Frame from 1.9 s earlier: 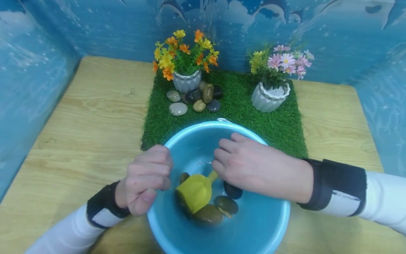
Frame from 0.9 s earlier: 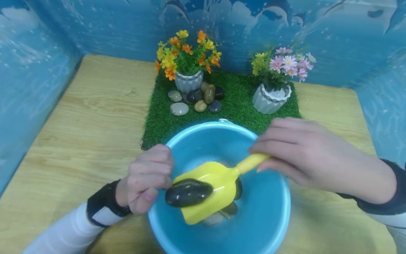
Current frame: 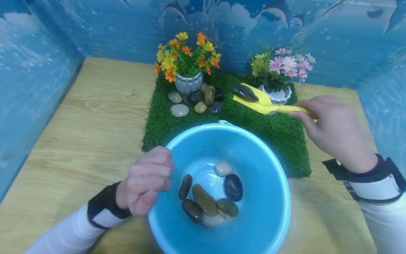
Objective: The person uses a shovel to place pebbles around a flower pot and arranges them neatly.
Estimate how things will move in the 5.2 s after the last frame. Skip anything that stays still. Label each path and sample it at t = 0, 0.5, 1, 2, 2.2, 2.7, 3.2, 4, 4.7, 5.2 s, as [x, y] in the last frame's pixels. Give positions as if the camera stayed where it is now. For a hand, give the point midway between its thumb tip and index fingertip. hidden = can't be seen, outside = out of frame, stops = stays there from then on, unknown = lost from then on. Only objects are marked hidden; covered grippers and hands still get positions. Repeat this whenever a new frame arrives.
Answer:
yellow plastic shovel: [262, 104] [253, 105] [260, 98] [214, 154] [210, 163] [217, 163] [205, 197] [218, 192] [264, 105] [263, 115]
small white round pebble: [223, 169] [223, 169] [223, 169] [223, 169] [222, 170] [221, 172] [192, 214] [193, 204] [245, 97] [251, 105]
right hand: [292, 111] [273, 115] [282, 114] [233, 153] [231, 161] [235, 155] [226, 179] [253, 163] [297, 109] [287, 120]

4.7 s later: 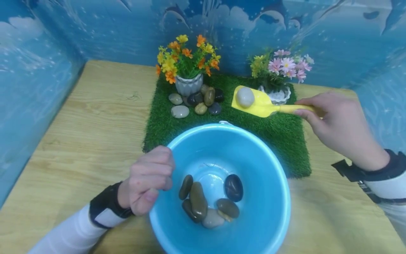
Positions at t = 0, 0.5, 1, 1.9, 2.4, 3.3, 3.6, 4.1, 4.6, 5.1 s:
yellow plastic shovel: [263, 105] [262, 116] [262, 115] [246, 127] [239, 150] [223, 199] [214, 191] [208, 188] [216, 158] [215, 190]
small white round pebble: [245, 97] [250, 106] [250, 108] [249, 112] stops
large black oval pebble: [233, 188] [233, 188] [233, 188] [233, 188] [233, 188] [214, 212] [198, 213] [208, 193] [217, 175] [206, 207]
flat dark grey-brown pebble: [228, 208] [228, 208] [228, 208] [228, 208] [228, 208] [213, 228] [203, 225] stops
right hand: [296, 109] [286, 121] [286, 127] [291, 128] unknown

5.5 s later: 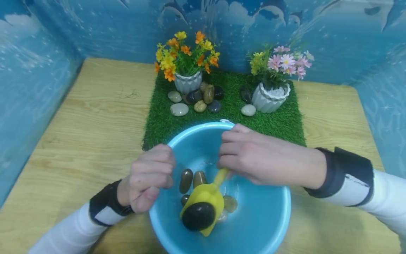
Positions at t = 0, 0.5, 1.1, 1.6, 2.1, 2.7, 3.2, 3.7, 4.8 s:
yellow plastic shovel: [209, 198] [216, 191] [262, 114] [278, 118] [273, 118] [283, 118] [257, 136] hidden [211, 170]
large black oval pebble: [199, 216] [201, 212] [241, 112] [263, 113] hidden hidden [267, 119] stops
long olive-brown pebble: [200, 179] [200, 179] [200, 179] [200, 179] [200, 179] [200, 179] [200, 179] [200, 179] [205, 192]
right hand: [224, 175] [242, 163] [299, 112] [307, 119] [304, 122] [315, 126] [296, 133] unknown

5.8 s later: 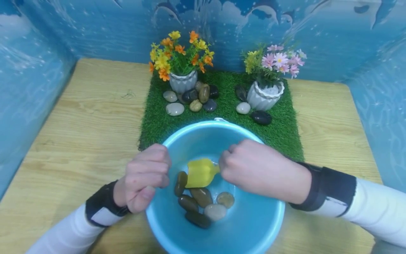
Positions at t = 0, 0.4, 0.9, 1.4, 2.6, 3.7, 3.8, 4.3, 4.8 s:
yellow plastic shovel: [202, 172] [196, 185] [197, 191] [201, 203] [276, 111] [302, 119] [304, 119] [281, 129] [249, 147]
slim brown oval pebble: [181, 183] [178, 191] [176, 202] [174, 222] [288, 109] [271, 111] stops
right hand: [237, 168] [228, 172] [226, 176] [232, 171] [321, 114] [336, 122] [339, 121] [328, 119] unknown

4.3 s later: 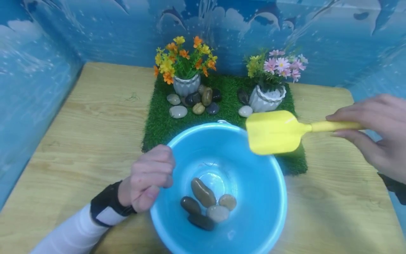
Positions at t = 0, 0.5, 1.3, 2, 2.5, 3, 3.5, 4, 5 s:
yellow plastic shovel: [284, 131] [252, 148] [202, 176] [208, 191] [211, 192] [211, 192] [213, 191] [220, 187] [266, 116]
long olive-brown pebble: [203, 192] [203, 192] [203, 194] [202, 209] [205, 208] [213, 204] [214, 203] [210, 203] [261, 111]

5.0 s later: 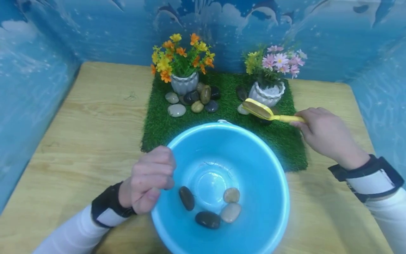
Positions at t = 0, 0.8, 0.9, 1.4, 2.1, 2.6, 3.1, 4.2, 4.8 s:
yellow plastic shovel: [265, 113] [267, 111] [268, 109] [255, 113] [223, 174] [226, 190] [221, 192] [210, 202] [208, 204]
long olive-brown pebble: [258, 109] [247, 106] stops
small tan round pebble: [232, 195] [232, 195] [232, 195] [232, 195] [232, 195] [225, 205] [221, 209] [193, 219] [192, 224]
light grey oval pebble: [230, 212] [230, 212] [230, 212] [230, 212] [230, 212] [226, 216] [223, 219] [229, 211] [229, 211]
right hand: [293, 121] [293, 126] [295, 125] [296, 118] [235, 158] [230, 171] [225, 173] [221, 168] [226, 168]

